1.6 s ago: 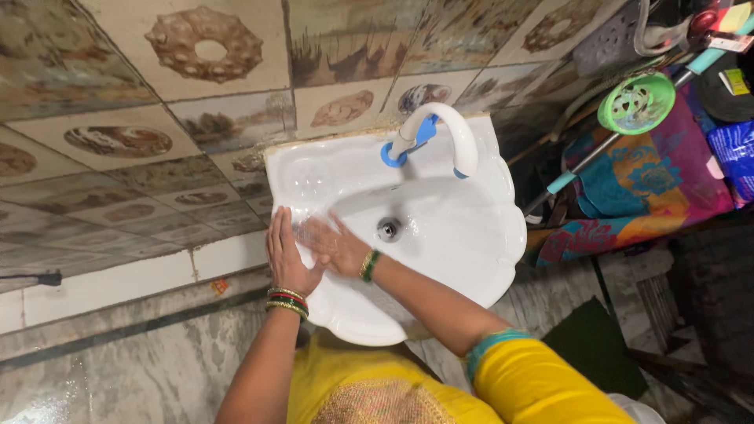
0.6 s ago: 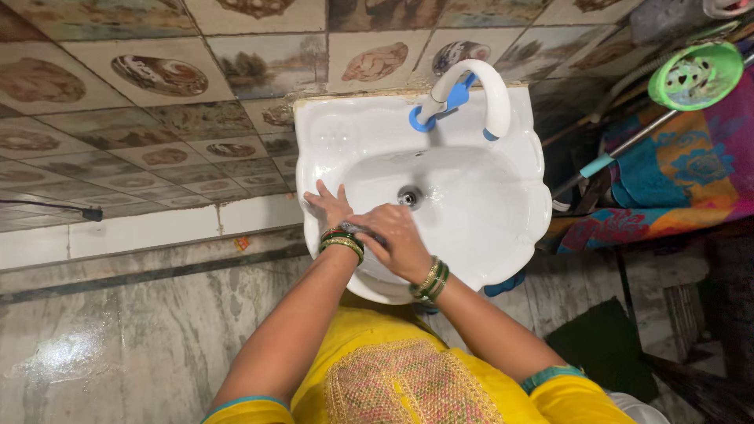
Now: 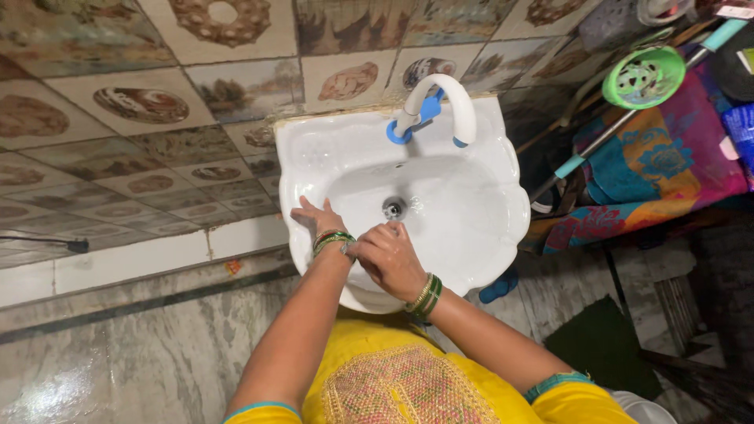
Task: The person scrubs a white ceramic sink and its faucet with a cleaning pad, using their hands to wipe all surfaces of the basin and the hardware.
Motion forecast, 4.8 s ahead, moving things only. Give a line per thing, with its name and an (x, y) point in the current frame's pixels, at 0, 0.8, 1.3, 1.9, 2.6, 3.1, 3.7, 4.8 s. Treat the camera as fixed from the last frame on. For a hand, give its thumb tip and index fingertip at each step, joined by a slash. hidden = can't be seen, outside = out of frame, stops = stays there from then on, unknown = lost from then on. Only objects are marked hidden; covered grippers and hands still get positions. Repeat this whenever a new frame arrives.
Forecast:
grey steel wool scrubbing pad: (351, 247) (381, 218) (418, 202) (445, 192) (385, 197) (385, 197) (385, 197) hidden
left hand: (332, 240)/(329, 210) (328, 217)/(326, 184) (328, 225)/(319, 186) (325, 221)/(319, 185) (326, 217)/(320, 182) (327, 217)/(322, 183) (326, 220)/(321, 187) (329, 221)/(291, 188)
right hand: (361, 255)/(348, 248) (383, 230)/(378, 223) (412, 228)/(418, 200) (415, 229)/(424, 203) (455, 233)/(464, 202) (498, 239)/(501, 207) (473, 149)/(495, 120) (332, 157)/(348, 118)

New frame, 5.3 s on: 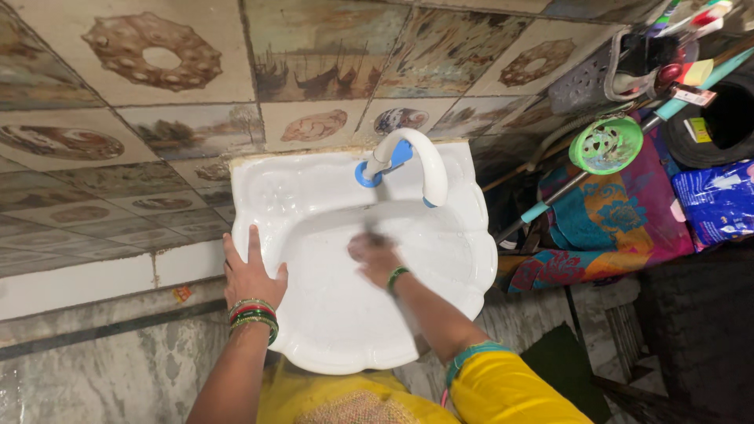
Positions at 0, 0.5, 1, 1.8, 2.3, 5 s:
grey steel wool scrubbing pad: (368, 244) (323, 280) (298, 273) (437, 270) (276, 262) (388, 221)
left hand: (284, 268)/(251, 224) (281, 261)/(250, 227) (275, 260)/(253, 229) (316, 344)/(315, 319) (240, 238)/(246, 221) (287, 266)/(226, 228)
right hand: (358, 271)/(350, 252) (324, 307)/(312, 281) (290, 299)/(290, 266) (420, 293)/(418, 271) (268, 306)/(253, 272) (380, 216)/(389, 208)

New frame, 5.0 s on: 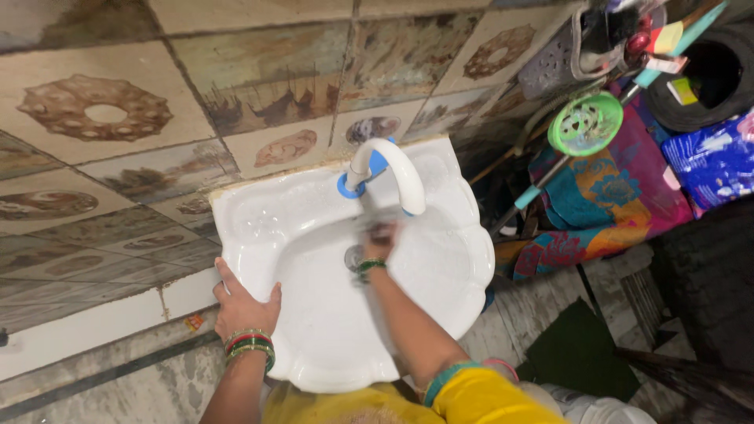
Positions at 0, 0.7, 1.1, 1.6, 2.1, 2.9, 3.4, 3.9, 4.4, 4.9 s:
grey steel wool scrubbing pad: (379, 231) (390, 187) (388, 174) (434, 184) (399, 178) (355, 170) (317, 186) (276, 204) (231, 223) (250, 220)
right hand: (371, 227)/(380, 218) (382, 200)/(384, 184) (387, 187)/(385, 175) (431, 185)/(438, 171) (349, 140)/(355, 134) (339, 157)/(362, 146) (343, 186)/(362, 158) (322, 231)/(323, 208) (234, 270)/(238, 220) (265, 240)/(249, 227)

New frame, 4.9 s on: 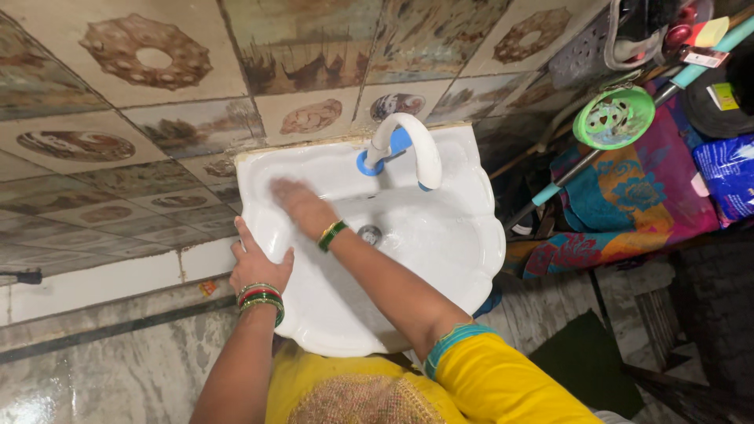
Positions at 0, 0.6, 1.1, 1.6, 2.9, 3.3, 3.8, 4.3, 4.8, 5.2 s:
grey steel wool scrubbing pad: (279, 188) (291, 168) (298, 174) (265, 214) (314, 256) (398, 255) (457, 271) (474, 270) (492, 190) (448, 175)
left hand: (292, 254)/(234, 219) (293, 256)/(234, 222) (294, 257)/(237, 223) (292, 263)/(240, 223) (297, 250)/(285, 214) (297, 248)/(285, 211) (340, 286)/(326, 256) (331, 331)/(333, 296) (300, 286)/(266, 249) (293, 274)/(233, 251)
right hand: (291, 209)/(278, 195) (296, 193)/(287, 174) (299, 177)/(302, 158) (282, 235)/(262, 211) (311, 291)/(317, 255) (376, 284)/(382, 253) (453, 292)/(446, 273) (478, 290)/(469, 269) (473, 213)/(491, 187) (428, 200)/(438, 168)

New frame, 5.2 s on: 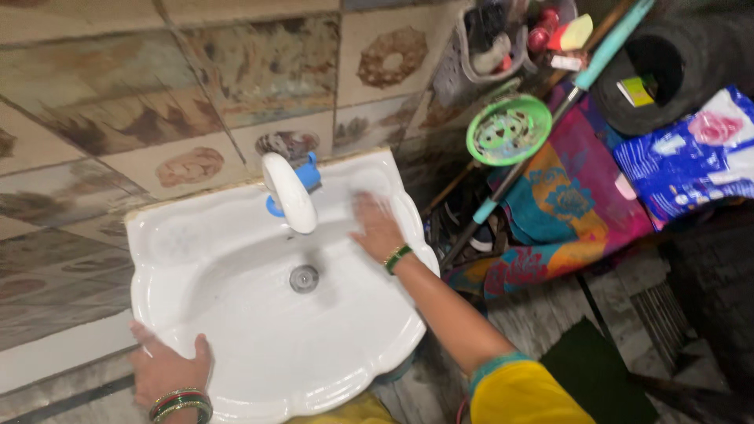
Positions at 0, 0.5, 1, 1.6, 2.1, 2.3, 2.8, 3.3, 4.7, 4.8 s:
grey steel wool scrubbing pad: (363, 203) (347, 181) (418, 246) (322, 291) (244, 291) (314, 307) (248, 300) (243, 337) (402, 274) (404, 234)
left hand: (203, 340)/(128, 330) (207, 327)/(138, 335) (199, 321)/(131, 324) (199, 325)/(131, 328) (196, 326)/(128, 331) (195, 327)/(130, 332) (198, 326)/(134, 330) (200, 321)/(136, 325) (201, 350)/(191, 311) (219, 344)/(197, 306)
right hand: (347, 232)/(351, 197) (360, 202)/(342, 178) (389, 263)/(416, 233) (311, 336)/(320, 293) (241, 337)/(251, 294) (314, 338)/(307, 307) (246, 330)/(251, 293) (248, 367)/(248, 330) (412, 293)/(395, 275) (411, 261)/(402, 237)

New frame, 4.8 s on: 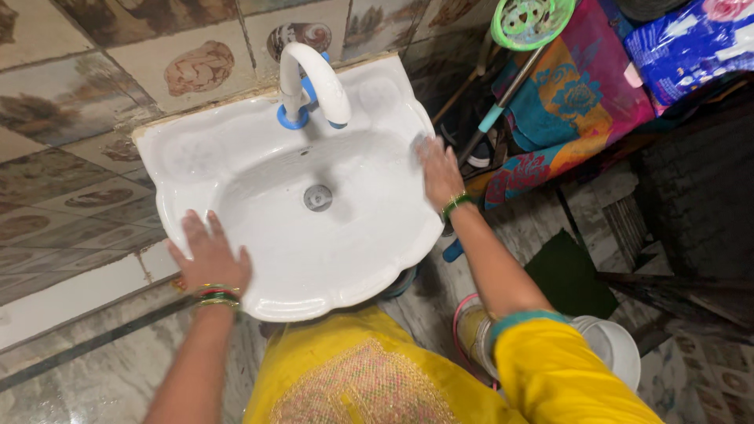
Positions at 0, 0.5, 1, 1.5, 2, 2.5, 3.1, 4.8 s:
grey steel wool scrubbing pad: (422, 146) (404, 100) (383, 91) (348, 124) (214, 133) (215, 282) (263, 320) (358, 168)
left hand: (248, 257)/(222, 220) (229, 238)/(149, 219) (229, 228)/(149, 218) (226, 231)/(148, 220) (224, 233)/(144, 221) (255, 302)/(195, 278) (162, 304)/(170, 302) (231, 248)/(211, 215)
right hand: (429, 174)/(420, 149) (377, 144)/(396, 99) (356, 121)/(369, 92) (326, 146)/(335, 119) (188, 174)/(199, 133) (238, 287)/(212, 276) (276, 326)/(246, 320) (357, 185)/(352, 160)

